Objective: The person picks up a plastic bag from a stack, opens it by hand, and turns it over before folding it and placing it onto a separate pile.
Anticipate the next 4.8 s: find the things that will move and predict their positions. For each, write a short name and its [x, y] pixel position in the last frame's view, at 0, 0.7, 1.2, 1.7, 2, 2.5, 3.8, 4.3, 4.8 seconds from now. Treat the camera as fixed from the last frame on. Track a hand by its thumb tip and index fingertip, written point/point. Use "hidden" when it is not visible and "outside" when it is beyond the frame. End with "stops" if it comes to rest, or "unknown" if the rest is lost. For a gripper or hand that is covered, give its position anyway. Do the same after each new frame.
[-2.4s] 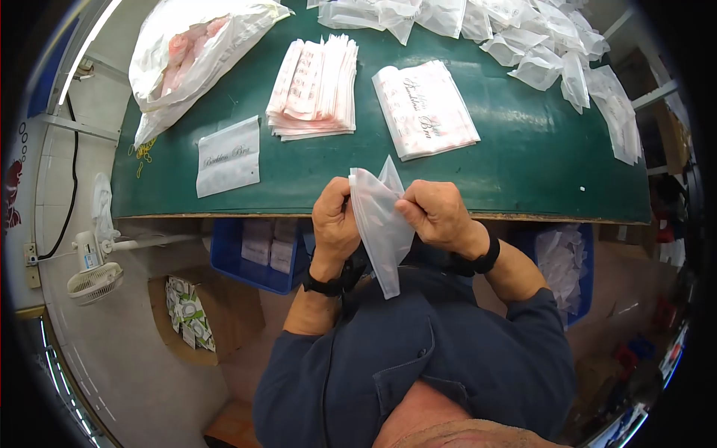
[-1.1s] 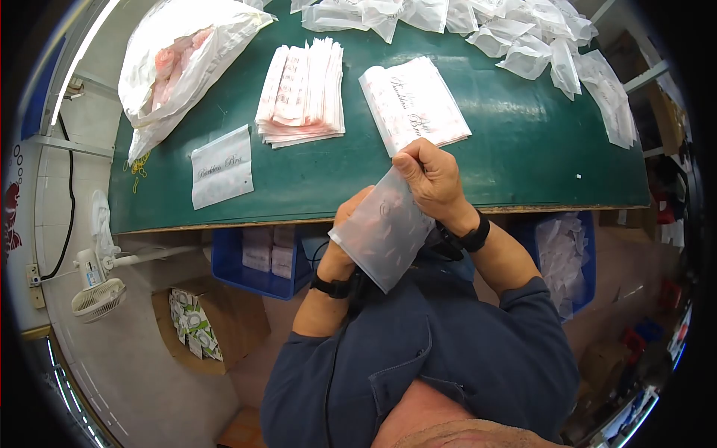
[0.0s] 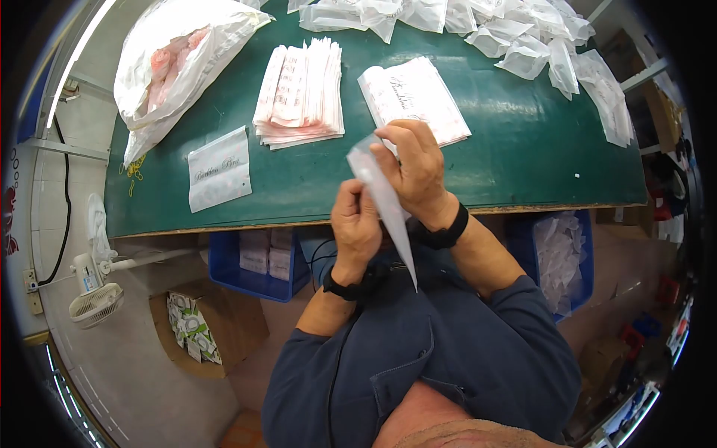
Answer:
frosted printed plastic bag: [381, 196] [378, 199] [372, 179] [366, 159] [363, 160] [357, 169] [370, 146] [372, 130] [388, 144]
left hand: [370, 190]/[373, 187] [339, 189]/[345, 194] [363, 181]/[368, 180] [361, 190]/[360, 183] [357, 187]/[367, 187] [324, 183]/[335, 171] [344, 173]/[353, 176] [322, 185]/[331, 186] [343, 198]/[343, 196]
right hand: [377, 140]/[387, 142] [400, 171]/[410, 175] [381, 187]/[386, 189] [379, 191]/[383, 195] [382, 184]/[382, 193] [401, 175]/[402, 189] [398, 181]/[400, 188] [414, 171]/[412, 181] [441, 145]/[431, 147]

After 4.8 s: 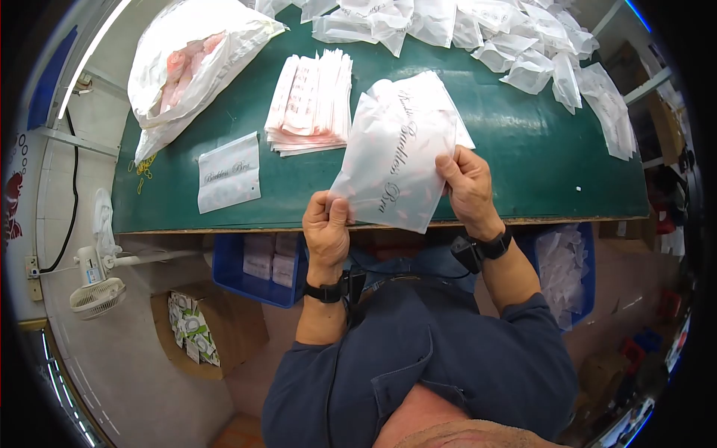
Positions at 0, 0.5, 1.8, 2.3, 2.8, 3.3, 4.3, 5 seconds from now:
frosted printed plastic bag: [394, 155] [406, 212] [322, 194] [207, 172] [224, 171] stops
frosted printed plastic bag: [464, 134] [464, 134] [464, 134] [464, 134] [464, 134] [417, 116] [411, 182] [416, 203]
left hand: [350, 204]/[350, 203] [370, 238]/[370, 234] [269, 187]/[273, 189] [182, 197]/[184, 197] [193, 197]/[194, 198] [273, 175]/[267, 172] [391, 182]/[393, 176] [391, 193]/[397, 185]
right hand: [445, 157]/[435, 159] [409, 162]/[403, 143] [396, 165]/[395, 168] [389, 173]/[392, 178] [387, 175]/[389, 179] [440, 119]/[458, 122] [406, 179]/[405, 180] [394, 214]/[413, 203]

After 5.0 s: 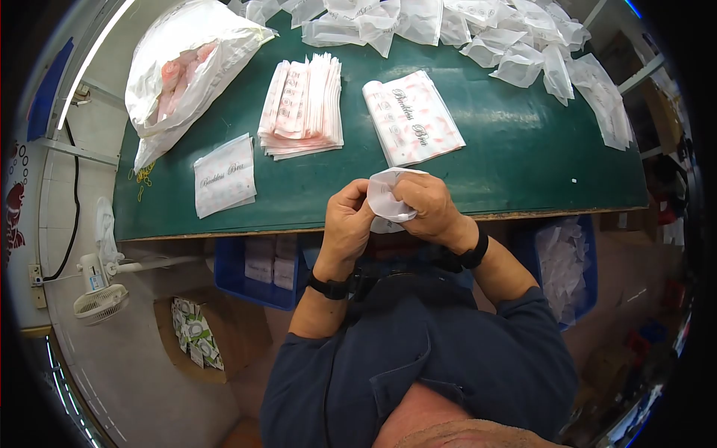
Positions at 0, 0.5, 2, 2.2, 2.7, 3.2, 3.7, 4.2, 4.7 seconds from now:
frosted printed plastic bag: [389, 197] [379, 205] [368, 235] [374, 219] [353, 178] [350, 165] [368, 150] [353, 147] [387, 184]
left hand: [379, 191]/[385, 183] [382, 200]/[386, 194] [359, 207]/[362, 217] [343, 192]/[352, 201] [366, 193]/[374, 196] [346, 197]/[359, 198] [347, 181]/[363, 180] [324, 190]/[327, 184] [363, 213]/[367, 206]
right hand: [383, 212]/[401, 200] [388, 206]/[394, 207] [380, 217]/[394, 222] [390, 191]/[400, 201] [375, 186]/[375, 185] [390, 180]/[390, 190] [391, 174]/[387, 194] [412, 168]/[412, 177] [412, 148]/[415, 153]

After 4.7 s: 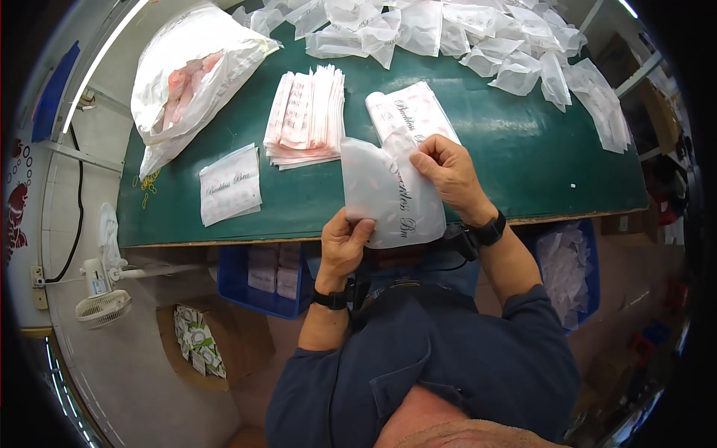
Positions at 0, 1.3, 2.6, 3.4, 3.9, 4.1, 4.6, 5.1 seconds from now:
frosted printed plastic bag: [391, 193] [363, 210] [223, 184] [229, 184] stops
frosted printed plastic bag: [412, 114] [412, 114] [412, 114] [415, 128] [414, 129] [413, 129] [405, 126] [398, 203]
left hand: [367, 221]/[371, 214] [294, 195]/[303, 196] [205, 208]/[207, 212] [373, 172]/[364, 159] [389, 175]/[378, 162] [390, 176]/[380, 163] [367, 157]/[367, 147] [386, 178]/[389, 170]
right hand: [414, 158]/[417, 163] [398, 186]/[401, 190] [385, 174]/[387, 174] [443, 121]/[455, 122] [444, 125]/[456, 127] [441, 130]/[455, 133] [445, 134]/[441, 139] [402, 185]/[401, 180]

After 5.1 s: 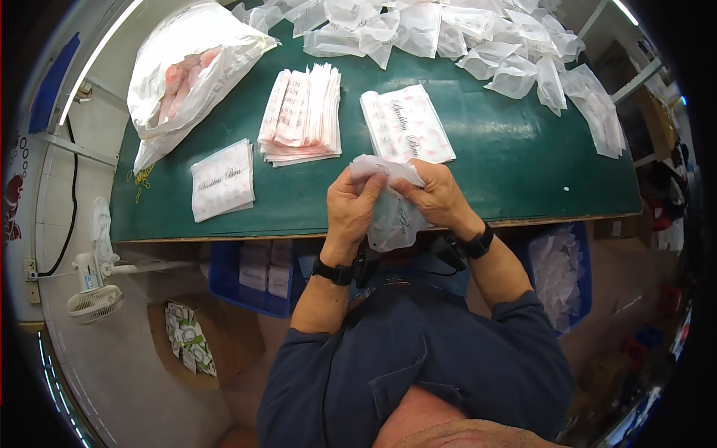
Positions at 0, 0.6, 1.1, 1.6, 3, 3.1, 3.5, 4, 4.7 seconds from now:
frosted printed plastic bag: [391, 202] [393, 202] [395, 190] [382, 207] [362, 167] [366, 163] [355, 157] [359, 166] [392, 194]
left hand: [379, 176]/[382, 168] [379, 182]/[382, 172] [359, 174]/[360, 169] [378, 198]/[377, 192] [344, 191]/[348, 193] [340, 192]/[349, 196] [333, 187]/[341, 200] [337, 183]/[344, 182] [357, 202]/[362, 200]
right hand: [395, 183]/[394, 179] [396, 181]/[391, 177] [400, 177]/[396, 171] [399, 206]/[398, 204] [386, 203]/[392, 205] [393, 188]/[399, 194] [391, 186]/[396, 190] [388, 199]/[394, 195] [416, 145]/[411, 145]

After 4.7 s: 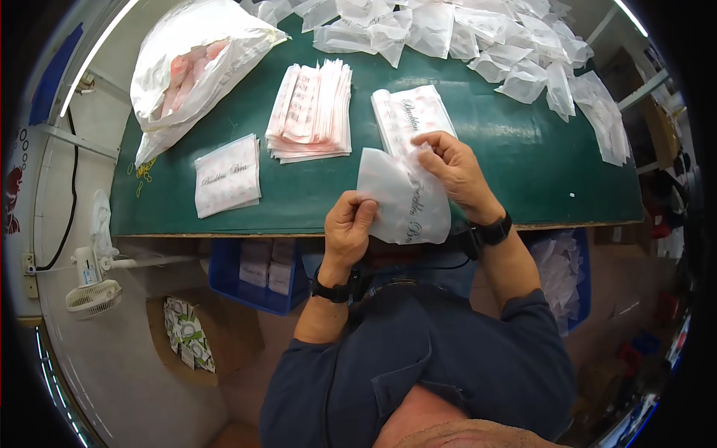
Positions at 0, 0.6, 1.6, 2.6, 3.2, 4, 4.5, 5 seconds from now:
frosted printed plastic bag: [404, 196] [382, 179] [281, 168] [230, 170] stops
frosted printed plastic bag: [413, 118] [413, 118] [413, 118] [413, 118] [449, 116] [445, 158] [443, 169] [440, 185]
left hand: [370, 203]/[375, 201] [355, 188]/[359, 195] [243, 197]/[253, 193] [300, 176]/[291, 164] [395, 170]/[381, 153] [407, 172]/[406, 167] [398, 166]/[380, 149] [402, 189]/[405, 187]
right hand: [432, 148]/[426, 147] [435, 136]/[428, 137] [391, 172]/[391, 178] [436, 135]/[454, 130] [450, 127]/[461, 129] [427, 170]/[423, 168] [421, 179]/[422, 180] [428, 203]/[430, 207]

